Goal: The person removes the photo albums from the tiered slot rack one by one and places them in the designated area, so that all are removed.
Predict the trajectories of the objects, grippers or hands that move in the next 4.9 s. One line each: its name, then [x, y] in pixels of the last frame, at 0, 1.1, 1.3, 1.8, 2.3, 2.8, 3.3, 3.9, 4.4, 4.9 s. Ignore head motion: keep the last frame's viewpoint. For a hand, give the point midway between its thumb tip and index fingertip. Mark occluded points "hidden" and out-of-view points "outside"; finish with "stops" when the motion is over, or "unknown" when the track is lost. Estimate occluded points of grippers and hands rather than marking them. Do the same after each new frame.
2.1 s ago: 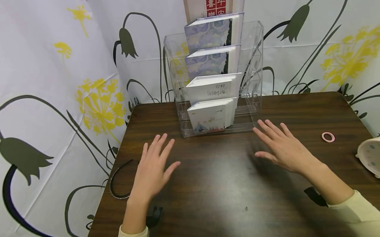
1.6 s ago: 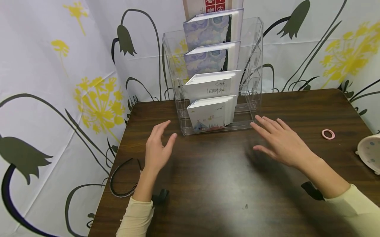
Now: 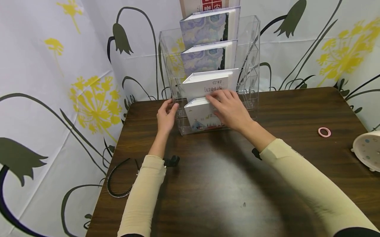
small white photo album with cartoon illustration: [206, 115] [207, 115] [206, 115] [216, 111] [254, 113] [286, 123] [290, 113] [291, 118] [289, 123] [288, 124]
right hand: [203, 105] [202, 107] [202, 106] [215, 101] [255, 101] [285, 107] [287, 94] [294, 103] [293, 110] [287, 112]

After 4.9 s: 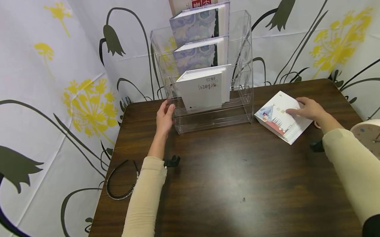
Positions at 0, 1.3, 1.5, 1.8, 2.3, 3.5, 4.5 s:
small white photo album with cartoon illustration: [283, 117] [272, 123] stops
white photo album with black Chinese lettering: [204, 89] [204, 89] [204, 89] [204, 89] [202, 90] [198, 90] [237, 98]
right hand: [283, 105] [260, 72] [231, 76] [208, 77] [201, 77] [199, 76] [252, 91]

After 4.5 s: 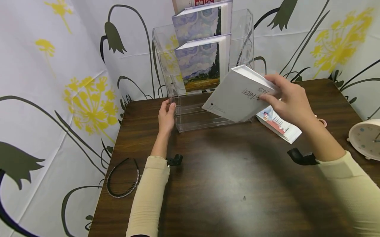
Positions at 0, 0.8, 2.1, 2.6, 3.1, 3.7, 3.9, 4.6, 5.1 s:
white photo album with black Chinese lettering: [242, 95] [300, 153] hidden [309, 163] [303, 167] stops
right hand: [253, 90] [316, 154] unknown

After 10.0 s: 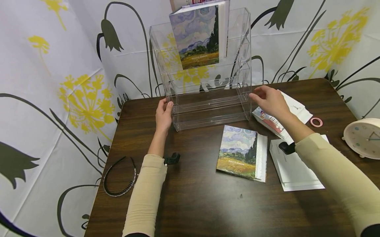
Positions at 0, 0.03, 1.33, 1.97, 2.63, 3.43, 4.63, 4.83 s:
photo album with wheat field painting cover: [199, 35] [199, 35] [199, 35] [199, 35] [199, 36] [201, 36] [178, 112] [181, 139]
left hand: [164, 101] [164, 101] [164, 100] [156, 49] [177, 35] [182, 35] [157, 106] [162, 126]
right hand: [244, 94] [243, 93] [235, 91] stops

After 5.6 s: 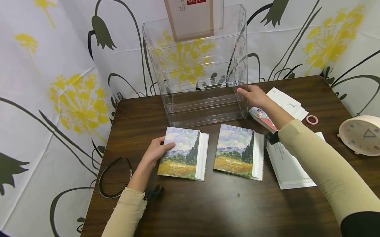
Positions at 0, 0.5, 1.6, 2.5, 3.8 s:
left hand: [168, 142] [169, 142] [162, 134] [155, 49] [174, 7]

